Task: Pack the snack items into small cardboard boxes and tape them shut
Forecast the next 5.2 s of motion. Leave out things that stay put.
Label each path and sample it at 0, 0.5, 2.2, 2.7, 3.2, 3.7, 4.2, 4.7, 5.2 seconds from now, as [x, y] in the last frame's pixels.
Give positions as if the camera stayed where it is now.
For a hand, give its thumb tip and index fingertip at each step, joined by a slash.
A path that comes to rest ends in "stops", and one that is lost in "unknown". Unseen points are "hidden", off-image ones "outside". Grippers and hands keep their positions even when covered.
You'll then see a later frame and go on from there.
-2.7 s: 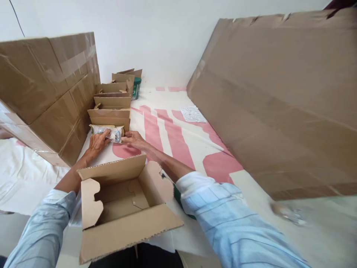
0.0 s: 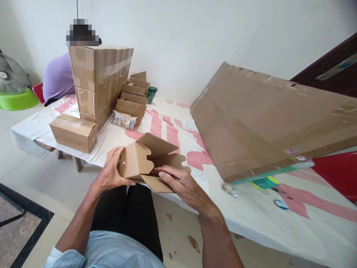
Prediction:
small open cardboard box: [152, 164] [152, 162] [125, 138] [123, 124] [126, 119] [128, 114] [128, 117] stops
small taped cardboard box: [74, 132] [74, 132] [74, 132] [74, 132] [74, 132] [74, 132] [74, 132] [75, 128] [103, 138]
green utility knife: [166, 169] [166, 169] [166, 169] [166, 169] [162, 162] stops
left hand: [136, 186]/[126, 146] [137, 184]/[128, 146] [112, 148]/[107, 145] [125, 138]/[121, 142] unknown
right hand: [157, 171]/[151, 175] [152, 183]/[142, 165] unknown

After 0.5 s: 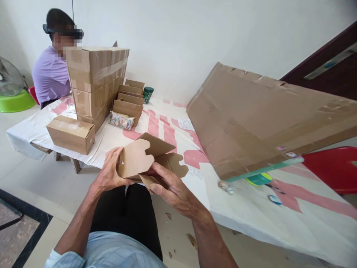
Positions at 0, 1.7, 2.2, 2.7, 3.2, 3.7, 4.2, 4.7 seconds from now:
small open cardboard box: [150, 162] [123, 139] [120, 125] [123, 119] [126, 115] [126, 118] stops
small taped cardboard box: [71, 134] [71, 134] [71, 134] [71, 134] [71, 134] [71, 134] [72, 130] [101, 139]
green utility knife: [165, 168] [165, 168] [165, 168] [160, 162] stops
left hand: [135, 185]/[126, 147] [110, 149]/[105, 145] [123, 139]/[119, 143] unknown

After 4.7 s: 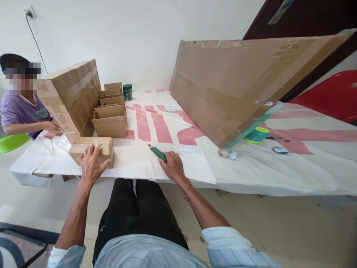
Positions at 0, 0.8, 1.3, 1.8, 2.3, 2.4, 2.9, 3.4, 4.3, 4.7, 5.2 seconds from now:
small taped cardboard box: [92, 152] [128, 158] [131, 161] [133, 162] [129, 164] [128, 166] [130, 167] [130, 167] [129, 165] [133, 162] [129, 162]
left hand: [106, 158]/[100, 145] [112, 173]/[108, 150] [115, 176]/[107, 151] [121, 180]/[111, 153] [128, 182]/[114, 152] [130, 183]/[117, 152] [133, 183]/[121, 153] [134, 183]/[121, 153] [135, 183]/[122, 154] [130, 180]/[122, 157] [114, 180]/[105, 157]
right hand: [161, 158]/[161, 155] [161, 159]/[161, 155] [162, 160]/[161, 156] [162, 164]/[161, 158] [130, 150]/[125, 149] [122, 159]/[119, 160] [124, 161]/[126, 160] [123, 159]/[127, 160] [121, 160]/[124, 166] [142, 147]/[140, 145] [161, 156]/[163, 155]

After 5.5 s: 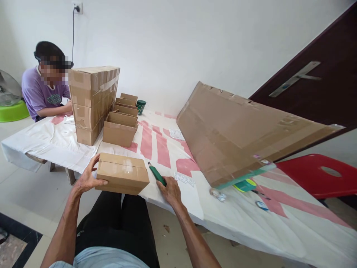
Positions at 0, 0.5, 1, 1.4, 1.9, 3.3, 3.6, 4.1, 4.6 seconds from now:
small taped cardboard box: [122, 173] [119, 170] [120, 167] [121, 167] [126, 170] [128, 174] [128, 174] [127, 177] [128, 177]
green utility knife: [157, 174] [154, 169] [154, 166] [154, 165] [155, 169] [155, 170] [151, 157] [133, 161] [130, 160]
left hand: [107, 182]/[100, 153] [105, 175]/[98, 154] [107, 172]/[99, 158] [107, 171]/[102, 159] [110, 169]/[106, 162] [113, 176]/[108, 167] [113, 178]/[110, 165] stops
right hand: [158, 181]/[159, 179] [157, 175]/[158, 173] [157, 172]/[159, 171] [158, 172]/[159, 170] [159, 174]/[159, 171] [157, 176]/[157, 176] [155, 159]/[151, 162] [136, 161]/[132, 165] [131, 159]/[128, 162]

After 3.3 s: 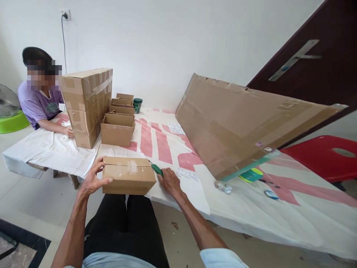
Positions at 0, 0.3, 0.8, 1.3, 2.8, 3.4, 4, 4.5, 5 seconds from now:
green utility knife: [157, 169] [150, 156] [131, 163] [127, 162] [158, 172] [159, 177] [161, 184] stops
left hand: [113, 180]/[108, 171] [113, 181]/[109, 168] [113, 183]/[110, 170] [114, 183]/[110, 170] [113, 181]/[108, 156] [113, 185]/[109, 155] [116, 187]/[109, 156] stops
right hand: [159, 175]/[159, 176] [154, 159]/[151, 162] [134, 163]/[131, 166] [128, 161]/[126, 164] [156, 171]/[153, 170] [147, 177]/[145, 180] [141, 193]/[140, 189] [143, 179]/[138, 178] [151, 171]/[153, 171]

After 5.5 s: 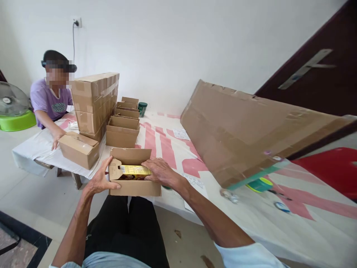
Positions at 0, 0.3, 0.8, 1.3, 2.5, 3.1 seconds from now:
small taped cardboard box: [134, 175] [133, 179] [133, 179] [131, 179] [142, 180] [142, 180]
yellow snack box: [134, 170] [135, 173] [135, 173] [134, 172] [146, 152] [139, 132]
left hand: [121, 186]/[114, 156] [123, 193]/[113, 157] [121, 188]/[115, 156] [123, 187]/[116, 157] [126, 160]/[121, 141] [123, 142]/[119, 137]
right hand: [146, 177]/[143, 170] [147, 176]/[144, 172] [145, 176]/[143, 173] [145, 176]/[142, 173] [154, 152]/[149, 142] [150, 140]/[144, 131]

